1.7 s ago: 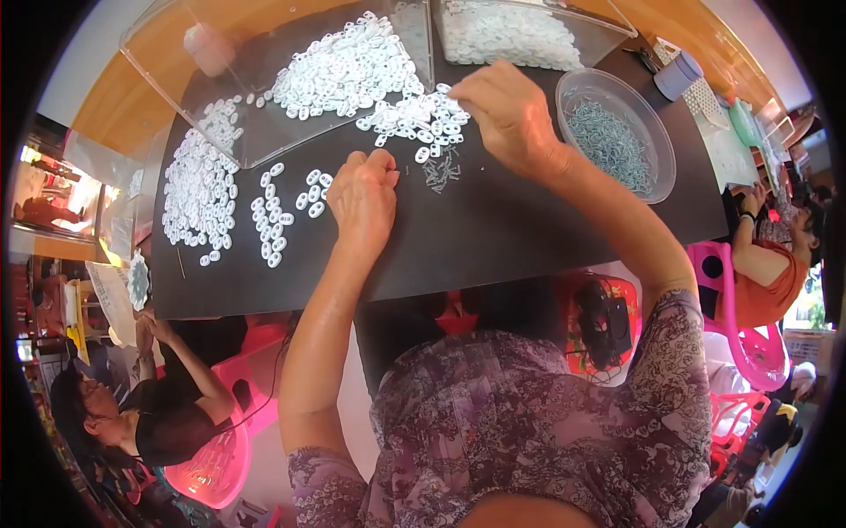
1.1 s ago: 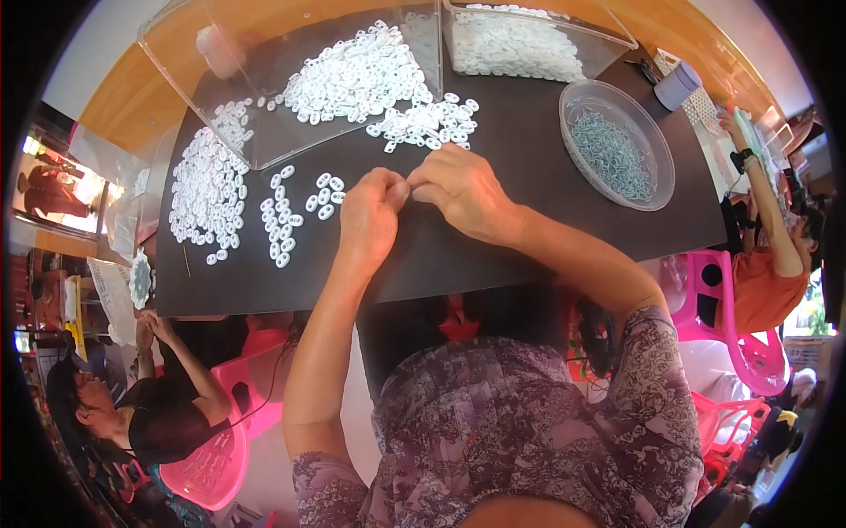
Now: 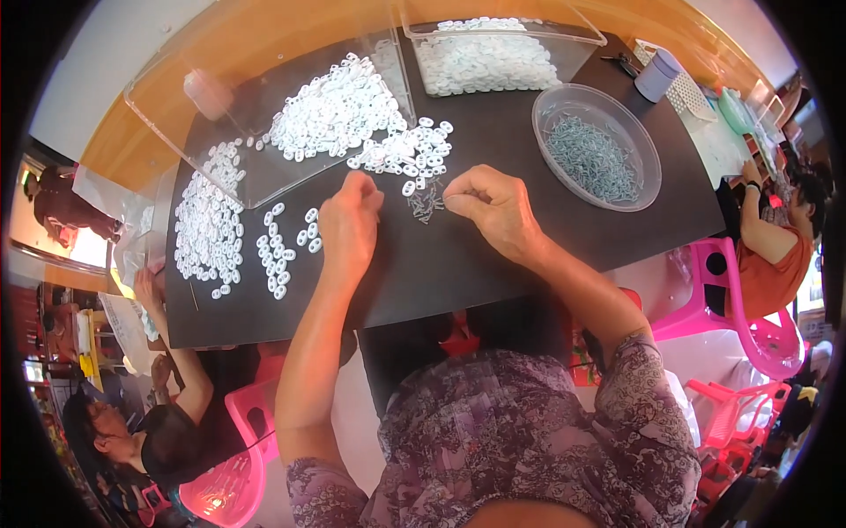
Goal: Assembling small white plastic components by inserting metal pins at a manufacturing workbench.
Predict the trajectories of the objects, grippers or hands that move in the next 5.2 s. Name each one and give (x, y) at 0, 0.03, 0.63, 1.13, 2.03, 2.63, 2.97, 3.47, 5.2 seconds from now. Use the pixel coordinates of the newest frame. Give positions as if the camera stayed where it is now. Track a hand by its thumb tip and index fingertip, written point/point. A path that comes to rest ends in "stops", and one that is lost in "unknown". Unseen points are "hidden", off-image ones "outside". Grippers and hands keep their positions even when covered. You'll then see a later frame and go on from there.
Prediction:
white oval plastic piece: hidden hidden (387, 248) (387, 263) (387, 266) (390, 270) (380, 269) (388, 270) (381, 261)
white oval plastic piece: (408, 189) (408, 189) (408, 189) (408, 189) (408, 189) (408, 189) (408, 189) (408, 189) (384, 213)
small metal pin: (443, 199) (443, 200) (404, 250) (397, 259) (397, 264) hidden hidden hidden (390, 259)
left hand: (377, 193)/(368, 192) (384, 200)/(375, 199) (388, 248)/(391, 246) (387, 265)/(391, 260) (389, 268)/(392, 264) (389, 270)/(388, 269) (380, 270)/(383, 265) (387, 272)/(390, 269) (380, 264)/(381, 258)
right hand: (452, 202)/(453, 198) (453, 203)/(453, 199) (416, 248)/(414, 242) (408, 257)/(405, 253) (406, 262)/(408, 260) (401, 266)/(405, 266) (399, 266)/(399, 266) (399, 266)/(401, 266) (391, 214)/(386, 208)

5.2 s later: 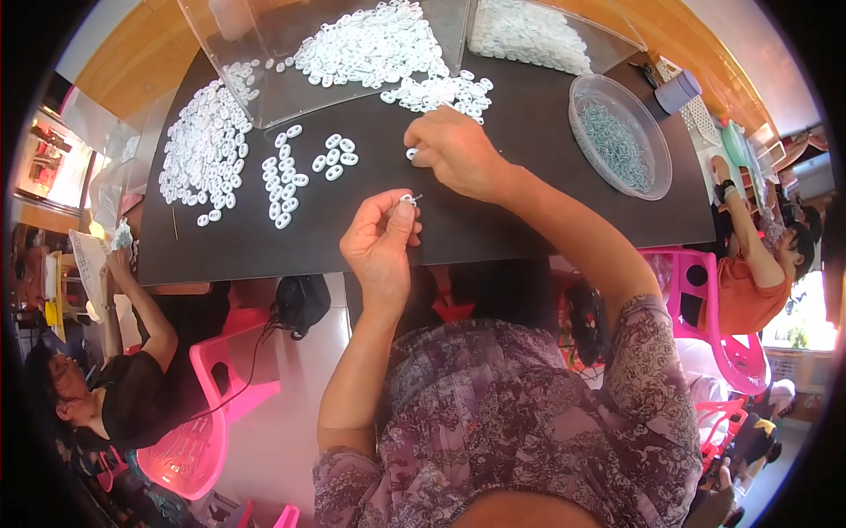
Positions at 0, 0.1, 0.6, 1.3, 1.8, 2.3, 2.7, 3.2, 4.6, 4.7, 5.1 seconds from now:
white oval plastic piece: (407, 199) (403, 198) (415, 204) (417, 211) (415, 215) (423, 217) (435, 219) (432, 216) (434, 227) stops
white oval plastic piece: (412, 153) (422, 164) (438, 190) (427, 199) (425, 208) (432, 208) (435, 211) (436, 210) (439, 221) stops
left hand: (407, 202)/(407, 196) (404, 199)/(405, 194) (417, 206)/(415, 194) (420, 214)/(417, 203) (424, 218)/(413, 197) (432, 218)/(426, 196) (430, 218)/(427, 199) (423, 212)/(424, 200) (420, 229)/(419, 216) (417, 228)/(417, 215) (414, 234)/(419, 227)
right hand: (420, 155)/(416, 147) (430, 166)/(429, 156) (442, 186)/(435, 180) (435, 196)/(431, 192) (435, 202)/(425, 198) (439, 206)/(430, 204) (445, 208)/(435, 205) (442, 226)/(438, 205) (435, 235)/(442, 213) (433, 236)/(442, 214) (429, 240)/(441, 215)

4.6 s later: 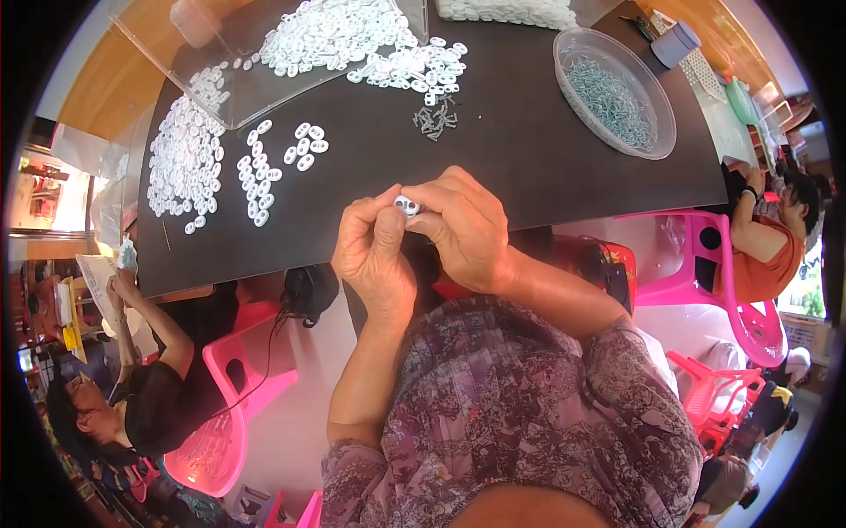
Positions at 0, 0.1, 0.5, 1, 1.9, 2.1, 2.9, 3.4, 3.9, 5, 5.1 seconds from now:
left hand: (390, 213)/(391, 198) (388, 212)/(389, 198) (384, 219)/(390, 211) (384, 214)/(391, 208) (398, 140)/(415, 118) (399, 143)/(412, 122) (384, 144)/(392, 129) (377, 143)/(382, 126) (351, 98)/(359, 85) (336, 86)/(333, 87) (347, 87)/(344, 82)
right hand: (411, 217)/(413, 193) (409, 218)/(412, 195) (404, 223)/(410, 195) (408, 212)/(405, 198) outside outside (440, 101)/(436, 97) (411, 127)/(407, 125) (413, 130)/(413, 129) (466, 130)/(460, 123) (473, 130)/(466, 122)

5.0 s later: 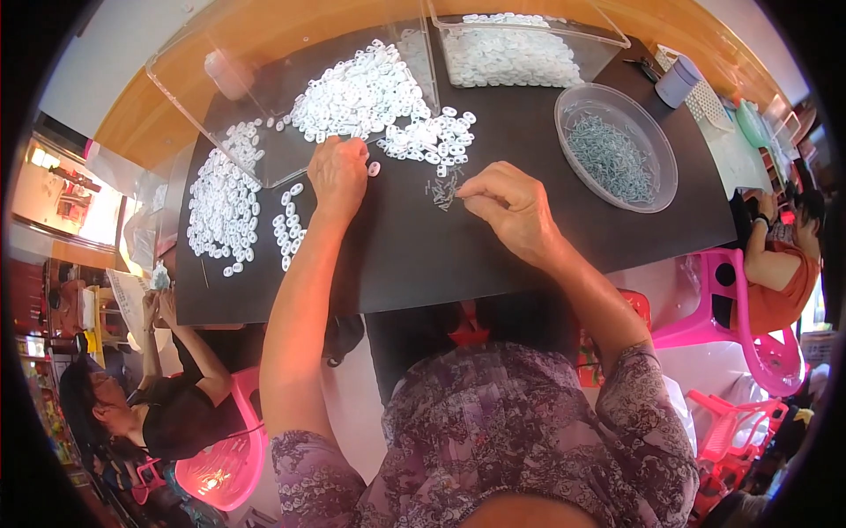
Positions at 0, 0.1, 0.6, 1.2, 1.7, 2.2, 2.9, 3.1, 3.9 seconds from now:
white oval plastic piece: hidden hidden hidden hidden (409, 175) (397, 205) (415, 247) (413, 254) (410, 262)
small metal pin: (456, 195) (465, 193) (469, 195) (462, 197) (462, 198) (461, 196) (430, 239) (422, 251) (419, 261)
left hand: (362, 152)/(359, 152) (371, 154)/(368, 148) (384, 179)/(396, 165) (414, 191)/(413, 188) (393, 208)/(394, 206) (392, 206)/(393, 199) (415, 247)/(417, 244) (415, 255)/(418, 252) (412, 259)/(415, 260)
right hand: (473, 201)/(468, 195) (480, 200)/(473, 194) (482, 204)/(477, 197) (479, 207)/(472, 199) (475, 208)/(472, 200) (473, 208)/(470, 199) (441, 241)/(437, 226) (434, 253)/(428, 236) (430, 262)/(425, 247)

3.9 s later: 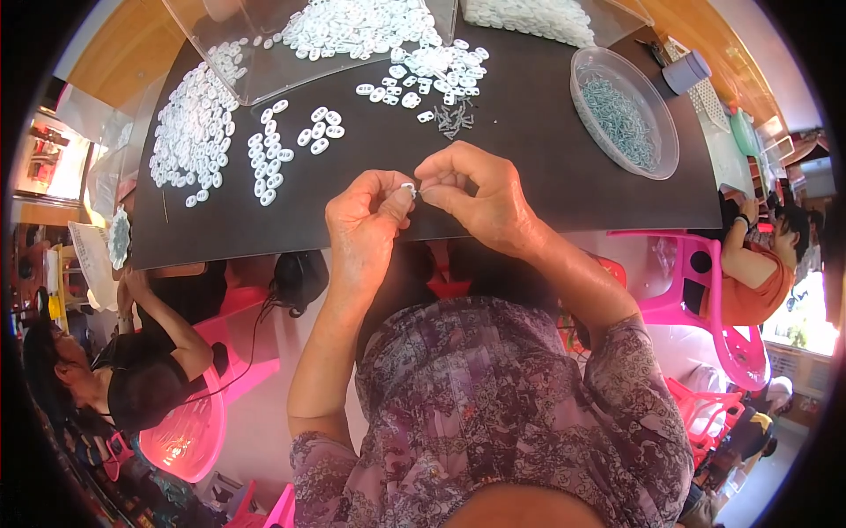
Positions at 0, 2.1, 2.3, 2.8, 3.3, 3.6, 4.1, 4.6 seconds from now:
white oval plastic piece: (408, 189) (381, 184) stops
small metal pin: (418, 190) (388, 182) (389, 182) (390, 184) (396, 181) stops
left hand: (411, 186)/(412, 189) (375, 183)/(379, 178) unknown

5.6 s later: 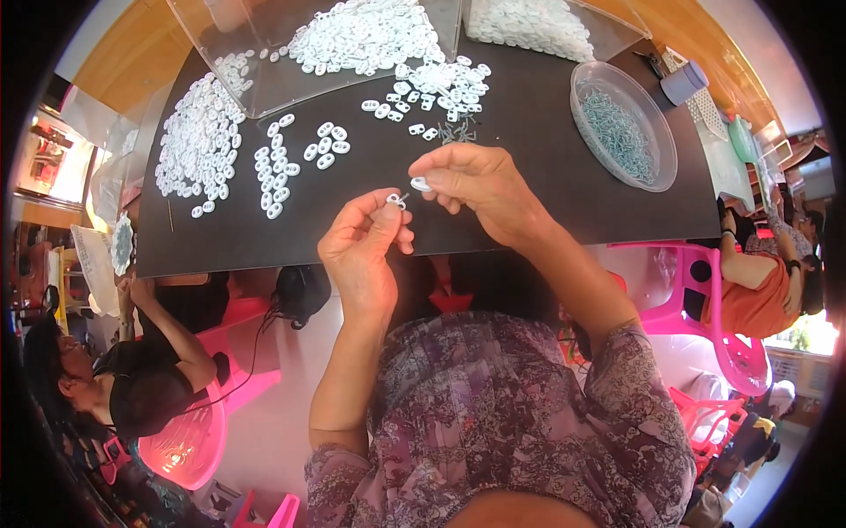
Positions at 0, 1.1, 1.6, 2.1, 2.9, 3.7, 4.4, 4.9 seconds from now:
white oval plastic piece: (395, 201) (400, 207) (400, 209) (399, 209) (408, 210) (414, 214) (420, 219) (422, 217)
white oval plastic piece: (420, 183) (418, 195) (420, 194) (416, 197) (413, 204) (412, 205) (419, 210) (421, 211)
left hand: (390, 202)/(394, 192) (399, 208)/(400, 200) (399, 213)/(400, 202) (399, 215)/(398, 204) (409, 213)/(414, 203) (406, 210)/(412, 202) (414, 217)/(415, 194) (415, 212)/(414, 194)
right hand: (430, 176)/(418, 174) (428, 189)/(416, 184) (429, 195)/(420, 185) (426, 199)/(418, 188) (426, 204)/(417, 196) (427, 210)/(419, 198) (434, 209)/(424, 198) (429, 233)/(424, 205)

